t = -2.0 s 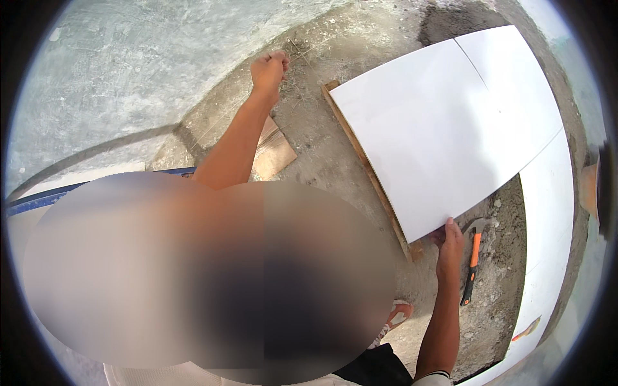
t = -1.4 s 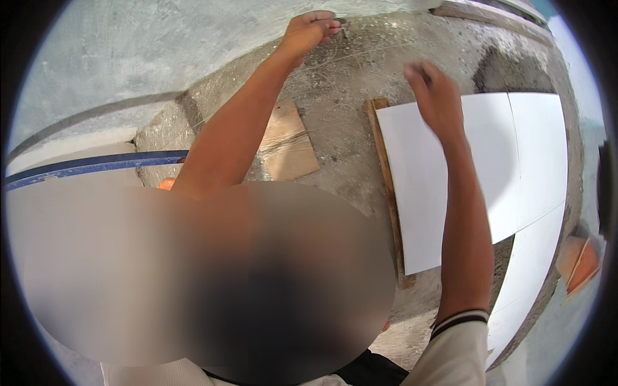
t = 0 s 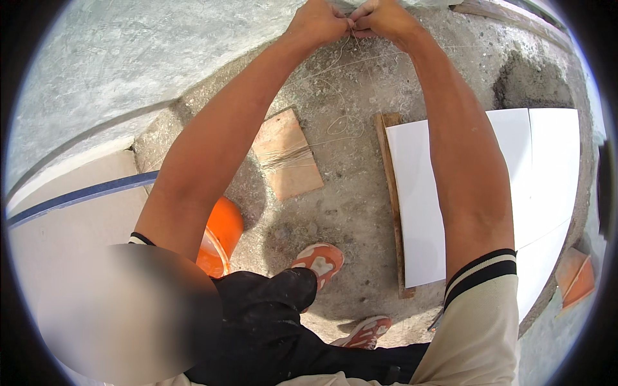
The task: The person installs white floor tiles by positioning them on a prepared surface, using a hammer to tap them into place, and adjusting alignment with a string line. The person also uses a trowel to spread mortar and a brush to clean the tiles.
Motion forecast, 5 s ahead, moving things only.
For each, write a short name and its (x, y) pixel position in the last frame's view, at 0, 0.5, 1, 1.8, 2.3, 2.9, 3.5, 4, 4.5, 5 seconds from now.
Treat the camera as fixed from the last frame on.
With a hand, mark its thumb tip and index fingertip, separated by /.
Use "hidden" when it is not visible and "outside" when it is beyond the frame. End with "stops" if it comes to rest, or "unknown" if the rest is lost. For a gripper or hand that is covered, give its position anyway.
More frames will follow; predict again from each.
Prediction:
thin string line: (351, 35) (351, 33) (351, 31) (353, 35) (352, 34) (348, 34) (342, 32) (332, 29) stops
left hand: (353, 24)/(347, 26) (351, 25)/(345, 24) (347, 31)/(343, 27) (350, 30)/(340, 26) (351, 31)/(342, 28) (348, 32)/(340, 27) (347, 18)/(337, 11) (339, 17)/(325, 7) (336, 15)/(324, 8) (341, 18)/(329, 10)
right hand: (351, 24)/(352, 24) (352, 21)/(353, 22) (354, 22)/(349, 20) (352, 21)/(349, 19) (353, 20)/(351, 21) (352, 21)/(350, 19) (459, 251)/(461, 243) (461, 276)/(463, 270) stops

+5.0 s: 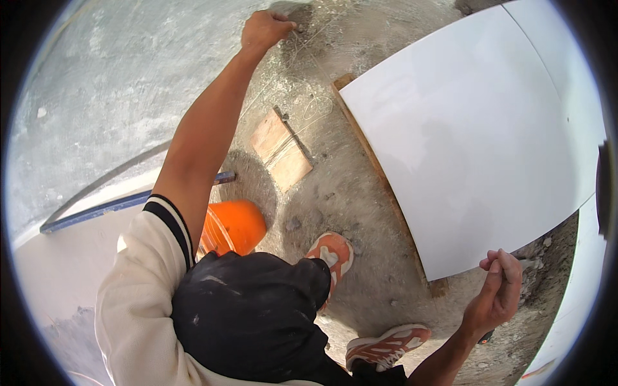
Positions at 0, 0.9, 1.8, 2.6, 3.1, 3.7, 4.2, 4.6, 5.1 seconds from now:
large white floor tile: (464, 140) (464, 140) (481, 139) (483, 131) (491, 137) (177, 52) (148, 102) (192, 88) (185, 92)
thin string line: (297, 37) hidden hidden hidden hidden hidden (254, 114) stops
left hand: (294, 24)/(285, 23) (303, 50)/(304, 47) (404, 51)/(399, 37) (417, 50)/(419, 42) (415, 35)/(411, 25) (72, 183)/(99, 132) (118, 181)/(122, 164) (150, 154)/(155, 143) (155, 143)/(164, 134)
right hand: (498, 264)/(498, 252) (523, 332)/(533, 317) (507, 246)/(511, 236) (506, 229)/(505, 220) (521, 251)/(520, 239) (508, 261)/(555, 59) (154, 67)/(174, 34) (207, 63)/(226, 49) (213, 60)/(228, 37)

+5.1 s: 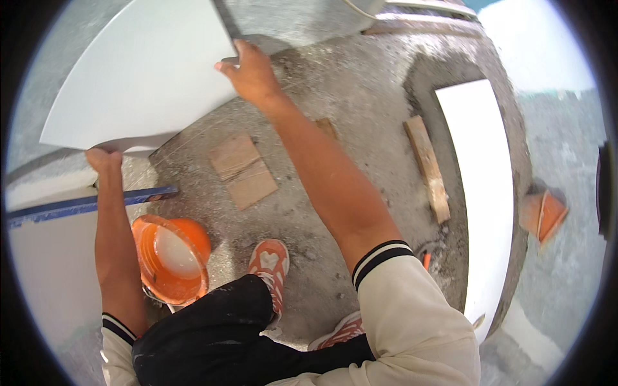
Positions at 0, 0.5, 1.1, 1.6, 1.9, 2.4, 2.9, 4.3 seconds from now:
large white floor tile: (145, 82) (141, 78) (150, 120) stops
long wooden plank: (326, 130) (326, 130) (326, 130) (326, 130) (351, 203) (404, 196) (398, 183) (120, 330)
short wooden plank: (428, 169) (427, 161) (422, 202) (447, 287) (447, 287) (447, 287) (447, 287) hidden
left hand: (86, 136)/(94, 127) (89, 135)/(94, 125) (76, 137)/(89, 111) (258, 284)/(262, 271) (303, 298)/(307, 293) (304, 298)/(306, 292) (313, 306)/(311, 295) outside
right hand: (221, 62)/(239, 45) (423, 196)/(436, 181) (398, 229)/(407, 207) (373, 282)/(385, 253) (371, 268)/(387, 245) (399, 252)/(423, 238) (391, 215)/(422, 192) (442, 238)/(451, 220)

